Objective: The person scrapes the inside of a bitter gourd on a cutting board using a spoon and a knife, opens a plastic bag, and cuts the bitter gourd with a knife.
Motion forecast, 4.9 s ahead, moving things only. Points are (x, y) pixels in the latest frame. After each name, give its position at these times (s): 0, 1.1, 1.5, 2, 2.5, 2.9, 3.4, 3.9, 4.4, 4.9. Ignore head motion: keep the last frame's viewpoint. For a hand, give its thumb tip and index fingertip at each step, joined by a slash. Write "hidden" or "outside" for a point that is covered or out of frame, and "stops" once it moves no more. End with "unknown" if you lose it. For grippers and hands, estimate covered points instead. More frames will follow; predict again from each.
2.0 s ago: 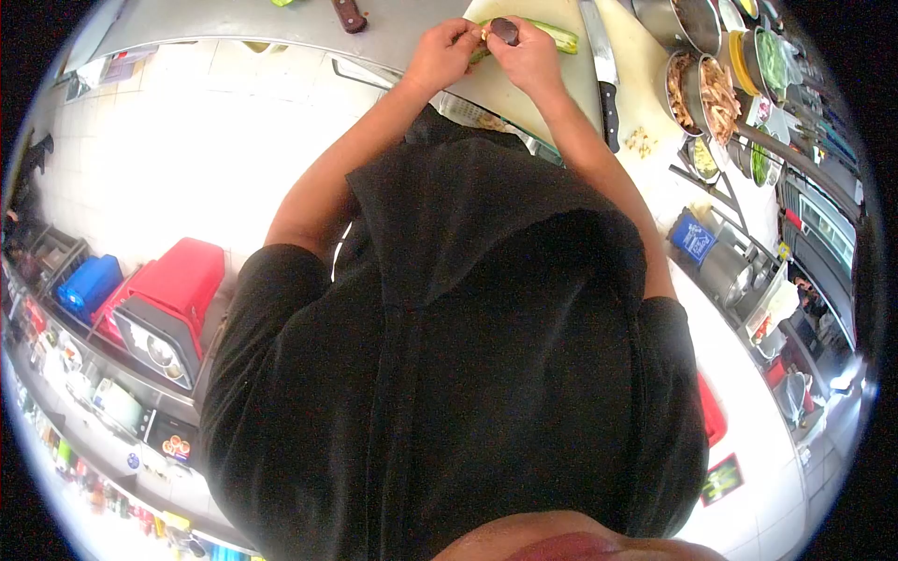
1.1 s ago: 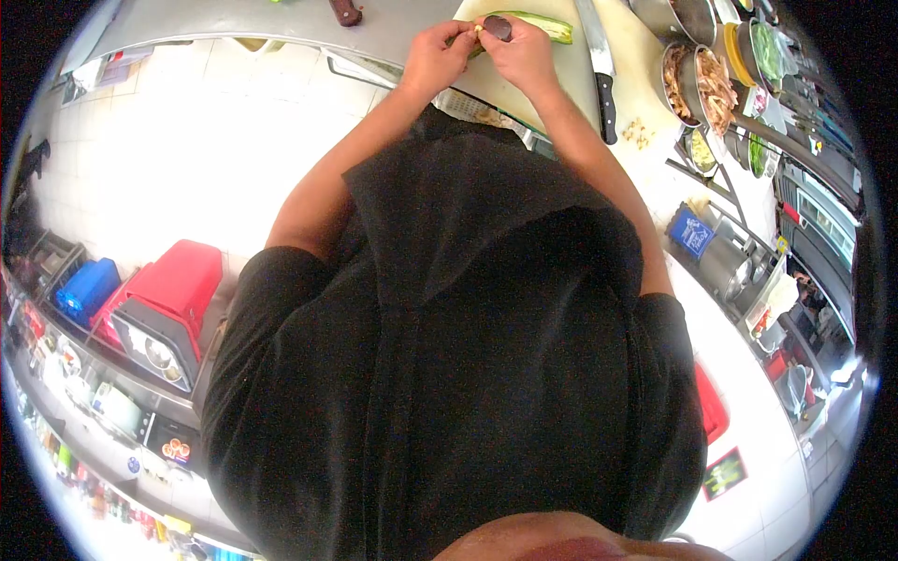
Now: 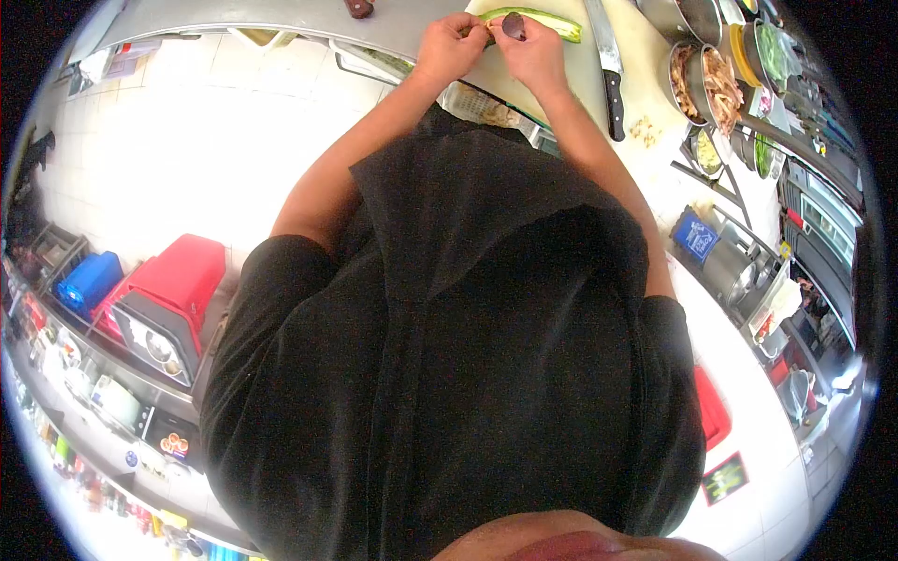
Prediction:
long bitter gourd half: (533, 18) (533, 27) (538, 25) (519, 23) (512, 23) (510, 20) (481, 27) (488, 27) (480, 35) (530, 27)
metal spoon: (515, 29) (652, 101) (671, 130) (514, 29) (491, 38) (488, 38) (483, 40) (491, 41) (504, 24) (480, 31)
left hand: (484, 28)/(484, 30) (492, 38)/(490, 29) (498, 37)/(488, 28) (491, 57)/(476, 23) (489, 43)/(474, 10) (480, 50)/(471, 18) (475, 51)/(472, 19) stops
right hand: (495, 27)/(495, 23) (643, 94)/(641, 99) (657, 123)/(662, 134) (521, 39)/(521, 41) (511, 51)/(513, 50) (506, 52)/(509, 49) (493, 43)/(498, 42) (491, 49)/(510, 56) (491, 34)/(501, 38) (467, 48)/(482, 44)

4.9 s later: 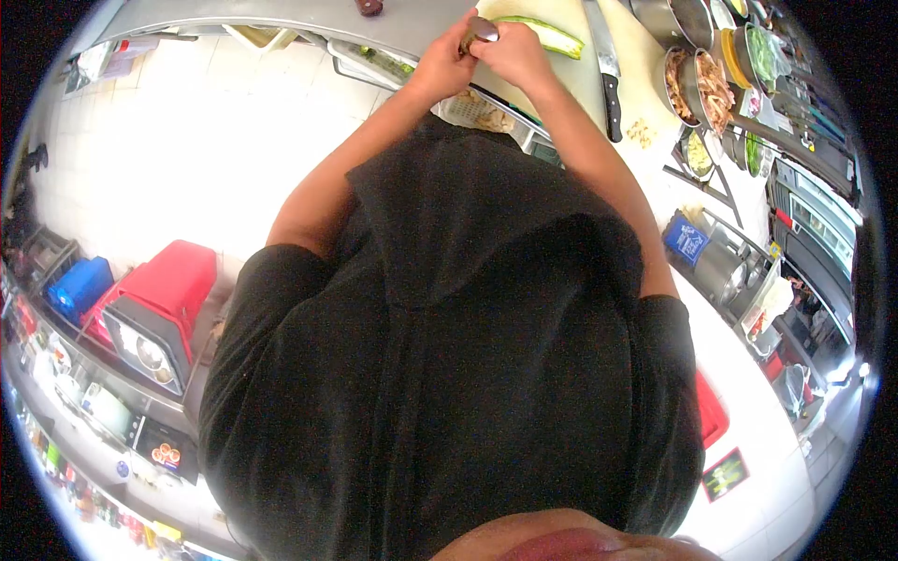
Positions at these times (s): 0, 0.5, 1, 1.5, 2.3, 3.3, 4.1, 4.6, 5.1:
metal spoon: (487, 32) (509, 39) (510, 38) (514, 45) (520, 57) (507, 40) (523, 45) (656, 117) (681, 142)
left hand: (480, 52)/(477, 15) (480, 44)/(486, 29) (481, 44)/(487, 34) (481, 47)/(487, 39) (480, 40)/(484, 37) (473, 34)/(477, 33) (500, 57)/(502, 51) (520, 64)/(524, 59) (523, 63)/(521, 45)
right hand: (475, 48)/(488, 45) (487, 46)/(483, 50) (489, 44)/(486, 45) (491, 45)/(488, 47) (494, 43)/(493, 52) (488, 40)/(488, 39) (516, 53)/(516, 54) (653, 113)/(652, 108) (676, 138)/(673, 137)

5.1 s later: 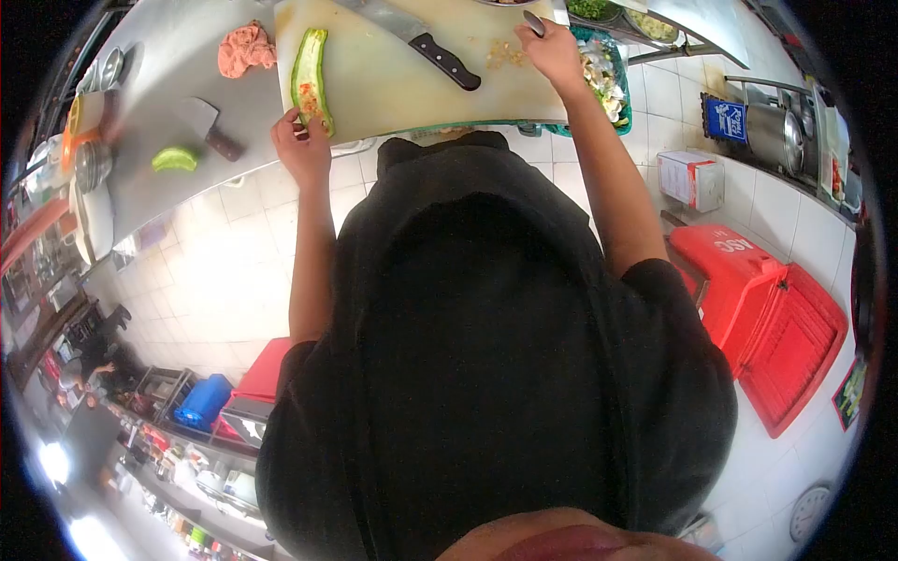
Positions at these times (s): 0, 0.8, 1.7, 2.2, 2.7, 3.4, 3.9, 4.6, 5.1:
long bitter gourd half: (309, 79) (307, 78) (306, 82) (305, 82) (299, 80) (304, 76) (305, 94) (337, 54) (336, 55)
metal spoon: (536, 27) (519, 37) (500, 67) (478, 47) (538, 31) (343, 93) (433, 44) (371, 68) (322, 108)
left hand: (315, 120)/(301, 111) (319, 116)/(298, 107) (312, 118)/(290, 110) (312, 115)/(292, 106) (319, 112)/(288, 104) (321, 113)/(287, 100) (310, 130)/(289, 119) (323, 94)/(315, 77) (323, 107)/(306, 83)
right hand: (520, 29)/(528, 29) (523, 41)/(514, 31) (509, 71)/(498, 65) (482, 50)/(471, 41) (540, 40)/(540, 27) (350, 95)/(345, 84) (412, 46)/(424, 41) (361, 82)/(361, 70) (337, 106)/(339, 99)

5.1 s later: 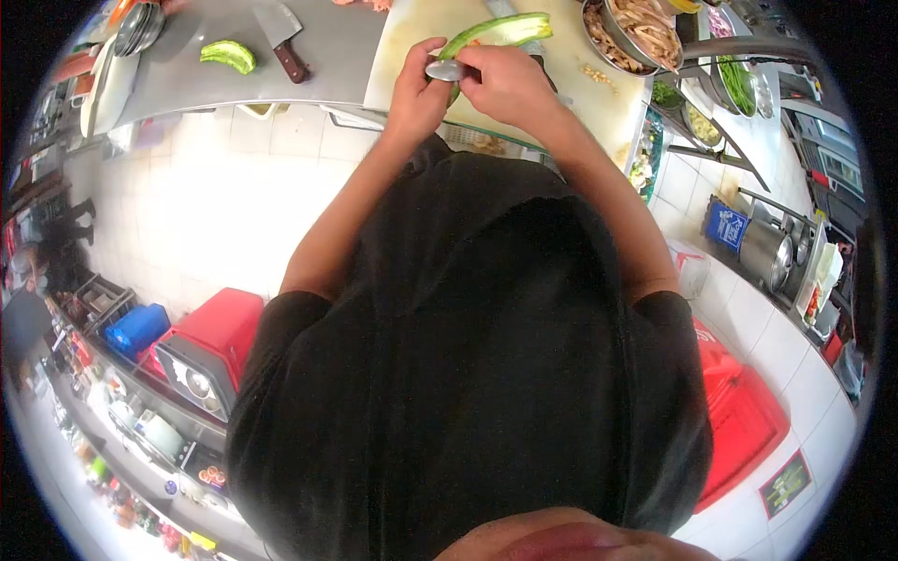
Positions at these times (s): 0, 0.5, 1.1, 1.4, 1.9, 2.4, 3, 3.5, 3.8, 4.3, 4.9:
long bitter gourd half: (487, 34) (491, 38) (465, 55) (459, 60) (449, 60) (429, 56) (423, 52) (427, 42) (428, 41) (433, 49) (442, 48)
metal spoon: (452, 72) (565, 71) (653, 93) (574, 92) (496, 55) (450, 45) (434, 51) (409, 73) (437, 52) (479, 60) (538, 78)
left hand: (447, 71)/(443, 41) (462, 70)/(459, 44) (442, 85)/(440, 65) (434, 89)/(431, 67) (413, 75)/(427, 62) (406, 59)/(417, 47) (391, 59)/(412, 51) (393, 56)/(410, 48) (397, 49)/(414, 43) (391, 57)/(412, 49) (392, 47)/(424, 42)
right hand: (469, 77)/(470, 72) (537, 69)/(533, 72) (634, 95)/(635, 91) (561, 97)/(575, 97) (505, 63)/(506, 61) (459, 54)/(464, 54) (444, 61)/(447, 55) (423, 83)/(428, 73) (445, 60)/(455, 56) (420, 111)/(428, 98) (523, 87)/(518, 87)

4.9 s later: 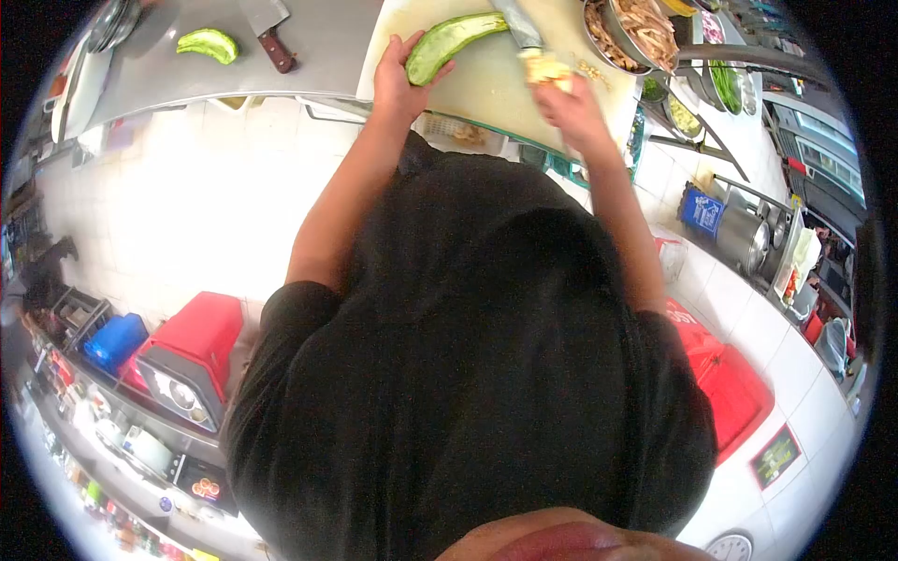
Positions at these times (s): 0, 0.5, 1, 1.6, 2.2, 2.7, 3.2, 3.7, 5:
long bitter gourd half: (448, 39) (460, 36) (460, 38) (457, 51) (434, 23) (431, 23) (438, 26) (439, 17) (432, 20)
metal spoon: (549, 76) (676, 168) (508, 39) (444, 63) (439, 40) (435, 23) (470, 37) (506, 55) (425, 67)
left hand: (396, 36)/(427, 32) (404, 34)/(436, 32) (415, 32)/(437, 28) (405, 41)/(432, 40) (391, 29)/(416, 26) (387, 30)/(416, 25) (384, 30)/(416, 23) (376, 35)/(409, 25) (375, 22)/(411, 16)
right hand: (534, 84)/(527, 83) (665, 169)/(680, 172) (520, 47)/(523, 49) (453, 79)/(457, 75) (435, 47)/(442, 43) (442, 44)/(450, 38) (429, 77)/(432, 69) (429, 61)/(432, 55) (427, 74)/(426, 72)

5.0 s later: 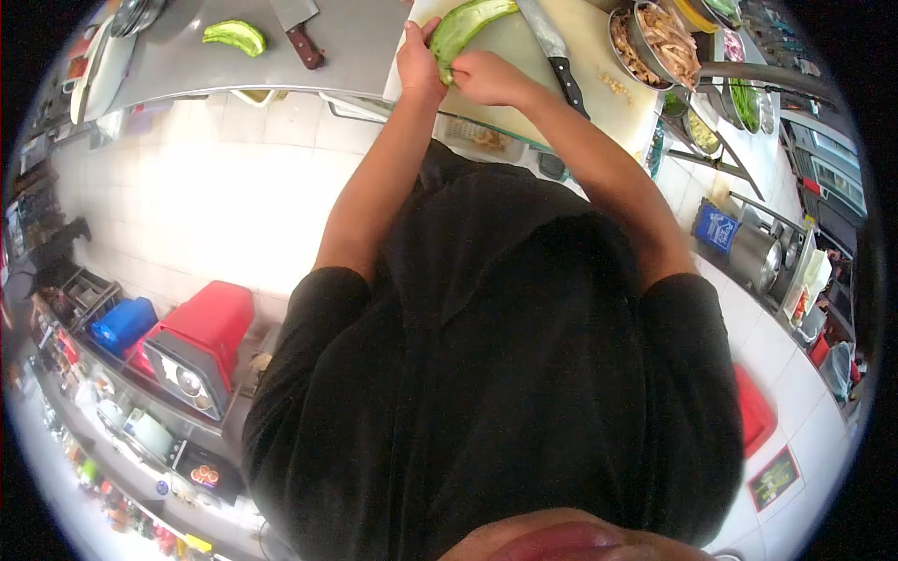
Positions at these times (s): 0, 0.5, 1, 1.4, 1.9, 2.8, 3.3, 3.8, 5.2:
long bitter gourd half: (462, 25) (468, 18) (457, 17) (467, 19) (442, 29) (431, 53) (445, 39) (450, 31) (480, 27)
metal spoon: (453, 72) (471, 35) (470, 74) (501, 48) (493, 39) (448, 55) (473, 64) (512, 86) (488, 5)
left hand: (405, 24)/(441, 21) (414, 25)/(446, 18) (405, 22)/(433, 15) (428, 17)/(444, 16) (426, 13)/(427, 9) (373, 48)/(411, 45) (408, 47)/(431, 45) (408, 47)/(430, 43) (461, 33)/(478, 33)
right hand: (454, 79)/(454, 77) (479, 54)/(484, 54) (485, 79)/(489, 78) (488, 61)/(499, 61) (487, 51)/(484, 40) (454, 64)/(458, 60) (456, 72)/(461, 64) (433, 88)/(440, 75) (486, 4)/(490, 7)

